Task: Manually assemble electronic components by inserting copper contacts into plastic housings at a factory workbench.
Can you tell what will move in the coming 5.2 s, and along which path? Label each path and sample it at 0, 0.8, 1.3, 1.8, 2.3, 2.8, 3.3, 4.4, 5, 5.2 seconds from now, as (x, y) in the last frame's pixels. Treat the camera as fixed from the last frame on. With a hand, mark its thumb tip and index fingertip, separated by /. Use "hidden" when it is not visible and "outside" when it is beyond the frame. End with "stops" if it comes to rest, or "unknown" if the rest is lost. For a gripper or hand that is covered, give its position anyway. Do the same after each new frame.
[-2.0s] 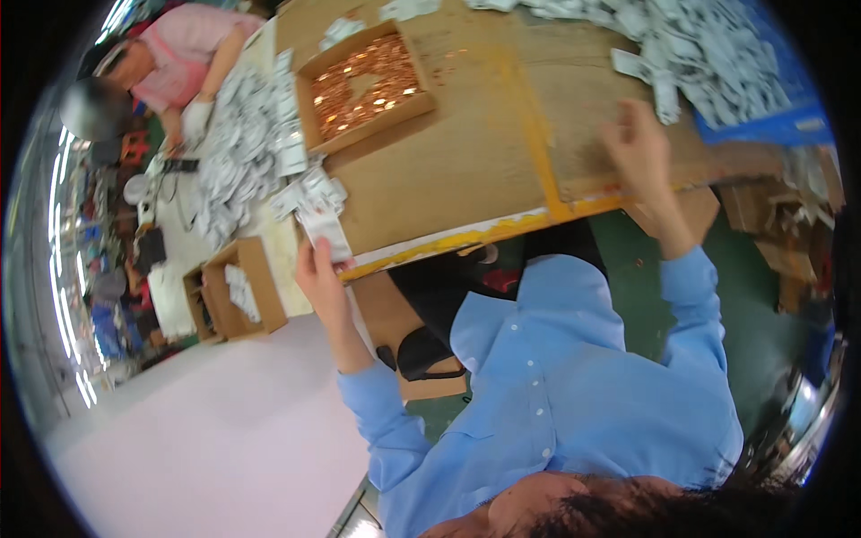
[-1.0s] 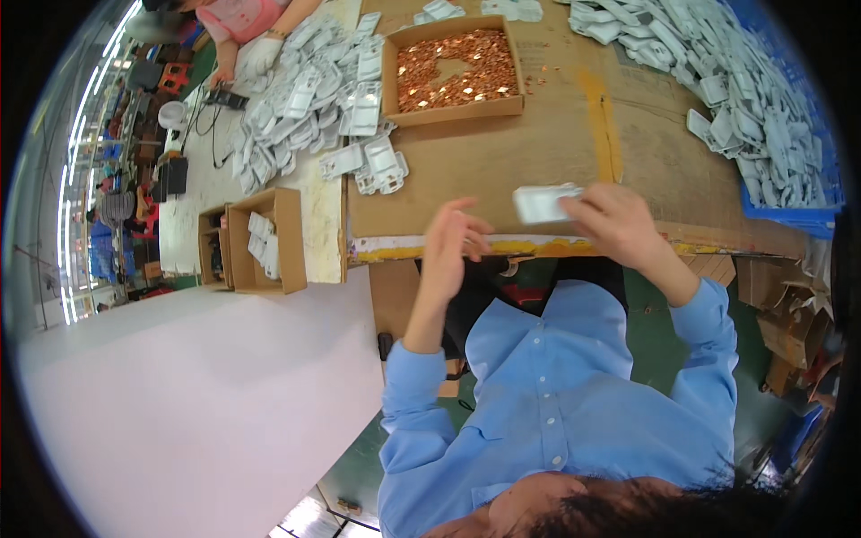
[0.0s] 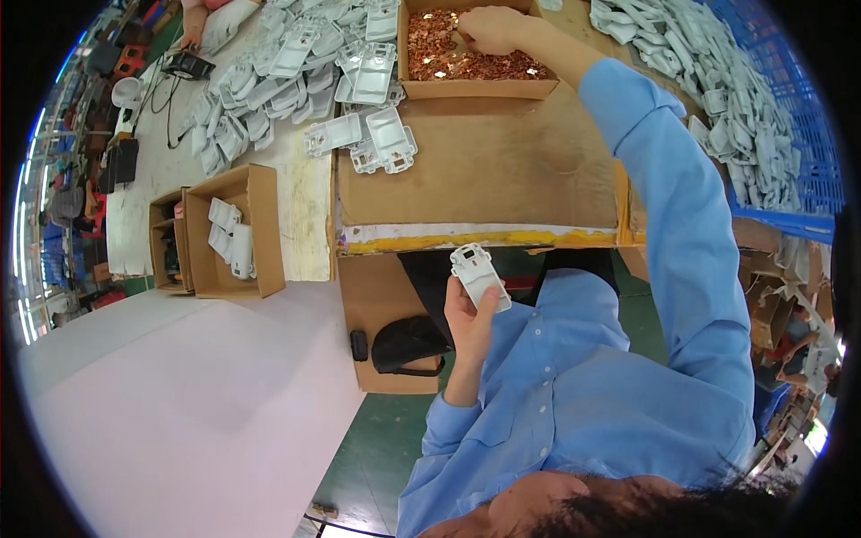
white plastic housing: (480, 278) (478, 279) (472, 276) (470, 273) (473, 271) (489, 267) (495, 263) (612, 302) stops
left hand: (490, 286)/(474, 266) (493, 288)/(477, 269) (486, 284)/(469, 265) (482, 280)/(465, 262) (483, 279)/(466, 260) (496, 277)/(478, 257) (496, 270)/(479, 249) (599, 295)/(593, 258) (594, 293)/(593, 269) (592, 291)/(590, 270)
right hand: (475, 38)/(472, 38) (480, 36)/(471, 32) (473, 37)/(472, 31) (468, 39)/(470, 32) (469, 36)/(461, 28) (459, 40)/(455, 34) (462, 36)/(462, 33) (618, 278)/(619, 272) (621, 286)/(627, 276) (615, 291)/(624, 283)

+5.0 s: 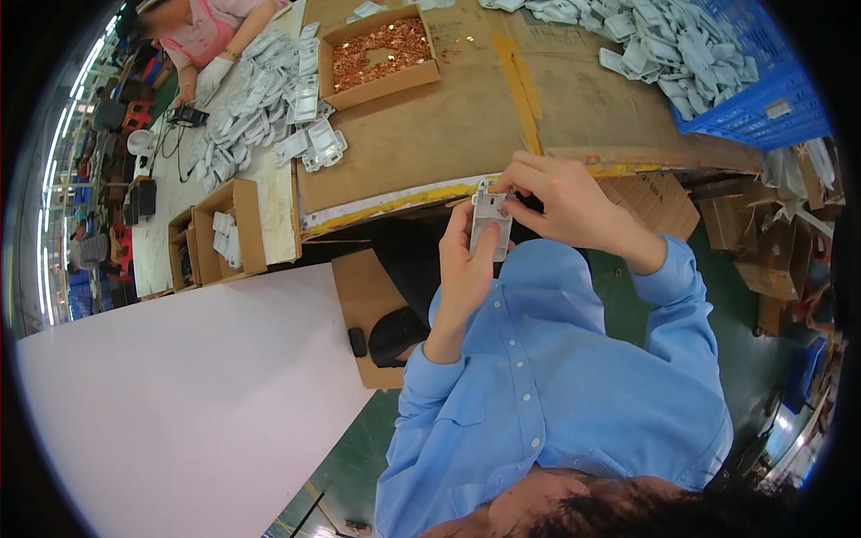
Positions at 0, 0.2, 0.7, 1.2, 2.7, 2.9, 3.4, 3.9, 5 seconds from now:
left hand: (493, 220)/(492, 201) (495, 221)/(494, 204) (499, 231)/(491, 213) (501, 236)/(482, 205) (492, 209)/(492, 209) (491, 209)/(492, 211) (491, 213)/(491, 213) (494, 218)/(495, 215) (495, 219)/(491, 219)

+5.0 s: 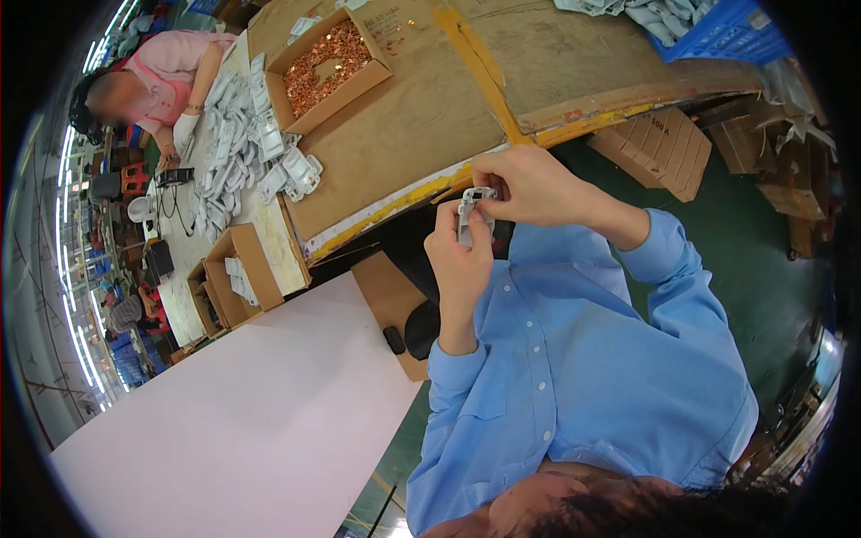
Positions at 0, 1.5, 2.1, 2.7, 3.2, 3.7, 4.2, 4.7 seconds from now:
white plastic housing: (472, 214) (247, 164) (258, 169) (270, 176) stops
white plastic housing: outside outside outside outside (502, 30) (415, 86) (341, 154) (342, 151)
left hand: (478, 209)/(476, 208) (241, 154)/(232, 163) (332, 162)/(303, 161) (347, 156)/(322, 153) (358, 150)/(339, 144) (375, 149)/(348, 142) (373, 152)/(347, 141) (370, 155)/(348, 138)
right hand: (485, 205)/(493, 187) (470, 109)/(476, 112) (476, 106)/(480, 103) (580, 18)/(568, 6) (573, 4)/outside (431, 61)/(420, 55) (338, 92)/(347, 91) (342, 52)/(345, 41)

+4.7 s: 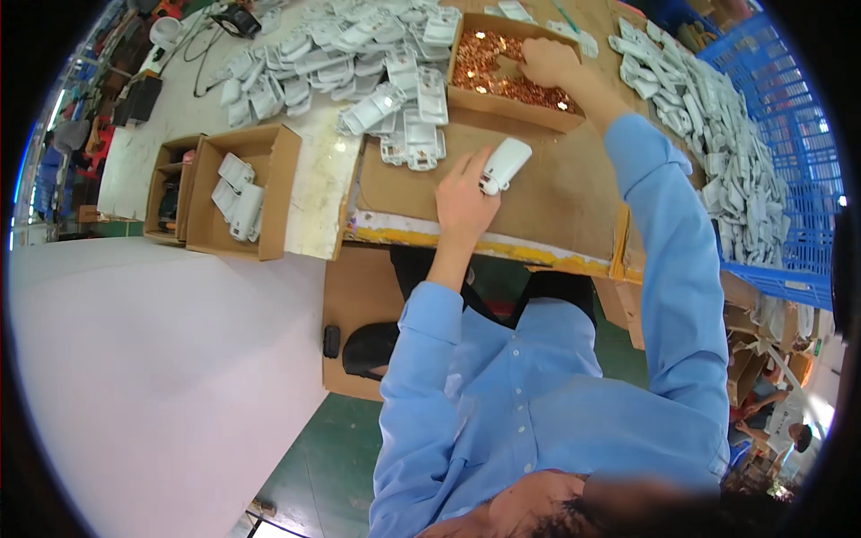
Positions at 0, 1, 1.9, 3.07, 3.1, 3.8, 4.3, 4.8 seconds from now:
white plastic housing: (504, 165) (487, 173) (551, 302) (563, 318) (562, 319) (582, 326) (578, 321) (573, 324)
left hand: (492, 178)/(489, 148) (461, 172)/(469, 159) (537, 279)/(545, 277) (556, 316)/(557, 296) (556, 317)/(557, 296) (573, 319)/(574, 304) (567, 315)/(569, 304) (561, 316)/(559, 306)
right hand: (527, 66)/(531, 59) (572, 170)/(572, 168) (594, 311)/(594, 302) (565, 314)/(565, 309) (566, 314)/(565, 308) (580, 306)/(592, 295) (577, 314)/(582, 305) (571, 320)/(576, 303)

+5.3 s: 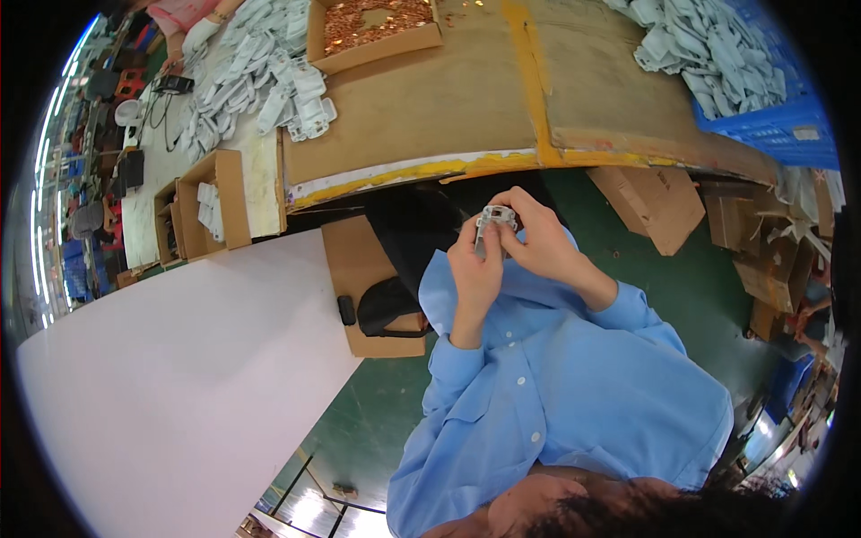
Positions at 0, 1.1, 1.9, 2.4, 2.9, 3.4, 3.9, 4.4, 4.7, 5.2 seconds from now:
white plastic housing: (491, 226) (499, 227) (500, 227) (502, 225) (365, 147) (275, 85) hidden hidden hidden hidden
white plastic housing: (651, 50) (651, 50) (651, 50) (651, 50) (651, 50) (651, 50) (651, 50) (651, 51) (603, 40) (404, 129)
left hand: (494, 225)/(495, 216) (502, 225)/(506, 216) (503, 225)/(509, 220) (507, 236)/(503, 204) (376, 163)/(363, 153) (288, 73)/(263, 76) (388, 110)/(389, 109) (399, 101)/(399, 102) (400, 99)/(401, 99) (410, 108)/(393, 91)
right hand: (503, 226)/(495, 208) (509, 222)/(507, 211) (508, 222)/(512, 215) (511, 214)/(512, 205) (531, 125)/(532, 134) (514, 136)/(529, 154) (566, 106)/(571, 125) (646, 51)/(656, 54) (599, 49)/(605, 46) (439, 160)/(440, 151)

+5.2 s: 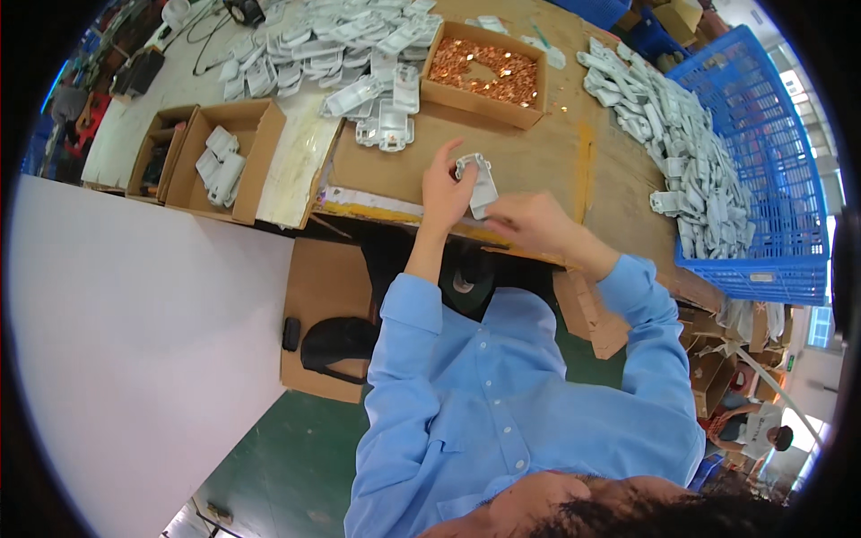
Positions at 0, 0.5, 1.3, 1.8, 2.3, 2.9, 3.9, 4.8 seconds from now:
white plastic housing: (478, 184) (475, 177) (474, 177) (472, 179) (473, 179) (473, 180) (514, 273) (551, 291)
left hand: (474, 165)/(462, 140) (477, 160)/(469, 145) (476, 162)/(468, 149) (468, 161)/(459, 149) (467, 161)/(460, 150) (471, 160)/(461, 151) (499, 253)/(507, 251) (534, 289)/(543, 268)
right hand: (491, 225)/(496, 217) (515, 67)/(508, 64) (512, 70)/(511, 69) (510, 74)/(504, 67) (505, 75)/(498, 72) (503, 75)/(499, 69) (545, 289)/(543, 284) (535, 286)/(545, 277)

